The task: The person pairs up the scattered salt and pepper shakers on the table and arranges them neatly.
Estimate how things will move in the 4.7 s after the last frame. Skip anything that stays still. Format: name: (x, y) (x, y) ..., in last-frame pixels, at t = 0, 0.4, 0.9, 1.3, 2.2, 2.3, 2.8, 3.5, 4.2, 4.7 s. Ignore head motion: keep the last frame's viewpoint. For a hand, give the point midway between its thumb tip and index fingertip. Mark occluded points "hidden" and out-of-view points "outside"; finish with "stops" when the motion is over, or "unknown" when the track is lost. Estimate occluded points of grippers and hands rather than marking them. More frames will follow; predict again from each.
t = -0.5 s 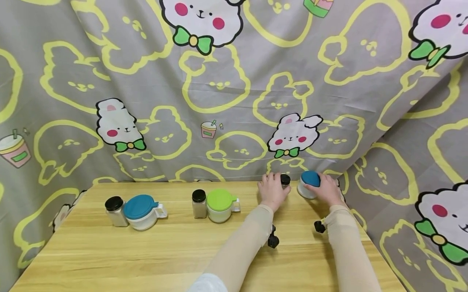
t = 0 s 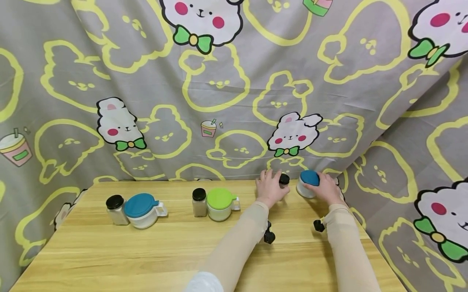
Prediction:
glass shaker with black cap: (284, 182) (282, 183) (281, 185) (280, 186) (279, 189) (279, 189) (277, 191) (275, 194) (274, 197) (273, 198)
white seasoning pot with blue lid: (308, 183) (308, 184) (307, 185) (306, 185) (305, 188) (305, 189) (304, 192) (303, 194) (300, 197) (297, 199)
left hand: (286, 178) (284, 179) (285, 182) (284, 183) (281, 187) (280, 187) (279, 189) (277, 190) (276, 193) (274, 195)
right hand: (312, 179) (312, 180) (311, 181) (311, 181) (310, 184) (309, 184) (308, 186) (306, 189) (304, 193) (301, 195)

